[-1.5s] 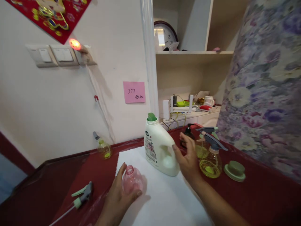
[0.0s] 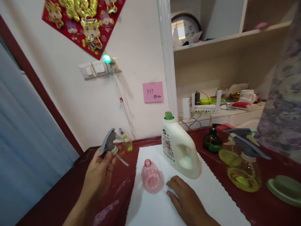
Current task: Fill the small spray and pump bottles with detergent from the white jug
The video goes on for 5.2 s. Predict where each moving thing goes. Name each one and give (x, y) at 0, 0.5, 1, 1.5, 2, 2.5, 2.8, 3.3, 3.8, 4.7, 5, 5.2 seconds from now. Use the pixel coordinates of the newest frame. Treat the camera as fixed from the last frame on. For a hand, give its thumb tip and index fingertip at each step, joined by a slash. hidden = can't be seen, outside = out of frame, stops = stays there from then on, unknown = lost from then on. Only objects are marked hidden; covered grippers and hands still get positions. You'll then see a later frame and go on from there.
pink bottle: (152, 177) (152, 177) (152, 177) (152, 177) (152, 173) (152, 173) (151, 173) (150, 174) (151, 184) stops
grey and green spray head with tube: (110, 144) (127, 136) (142, 154) (146, 160) (150, 163) (148, 160) (148, 159) (147, 159) (147, 159) (144, 157) stops
left hand: (113, 149)/(112, 143) (132, 142)/(130, 137) (147, 160)/(145, 156) (147, 161)/(147, 155) (157, 175)/(152, 163) (157, 175)/(152, 166) (156, 175)/(152, 165) (155, 173)/(152, 163) (152, 165)/(146, 158) (150, 160)/(148, 157) stops
right hand: (171, 191)/(165, 187) (170, 192)/(166, 191) (170, 194)/(165, 190) (151, 158)/(138, 158) (149, 163)/(148, 165) (147, 166)/(148, 163) (142, 166)/(147, 162) (141, 160)/(147, 157) (144, 164)/(146, 156) stops

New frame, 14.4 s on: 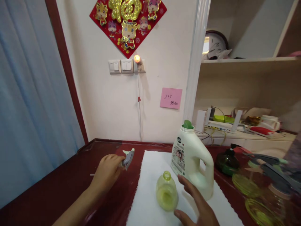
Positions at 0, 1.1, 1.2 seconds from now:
white detergent jug: (192, 161) (198, 166) (207, 174)
grey and cream spray head with tube: (127, 159) (124, 170) (124, 170)
left hand: (120, 165)/(126, 161) (164, 197)/(159, 166) (170, 209)/(163, 170)
right hand: (179, 206)/(182, 178) (204, 155)/(212, 148) (212, 159)/(218, 150)

